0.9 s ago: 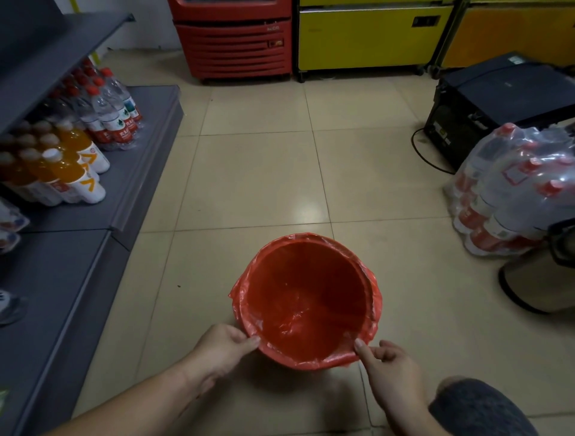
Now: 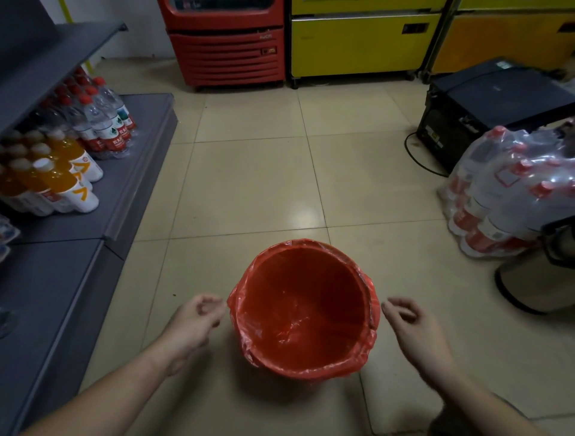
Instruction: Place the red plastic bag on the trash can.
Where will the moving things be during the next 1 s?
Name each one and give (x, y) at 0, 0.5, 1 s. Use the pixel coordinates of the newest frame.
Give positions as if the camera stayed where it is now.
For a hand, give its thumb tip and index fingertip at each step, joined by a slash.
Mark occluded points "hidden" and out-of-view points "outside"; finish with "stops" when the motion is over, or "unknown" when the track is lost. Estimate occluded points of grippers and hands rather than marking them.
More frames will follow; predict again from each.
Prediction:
left hand: (227, 305)/(225, 302) (247, 273)/(249, 275) (245, 269)/(246, 273)
right hand: (380, 303)/(384, 306) (356, 265)/(354, 271) (358, 259)/(357, 274)

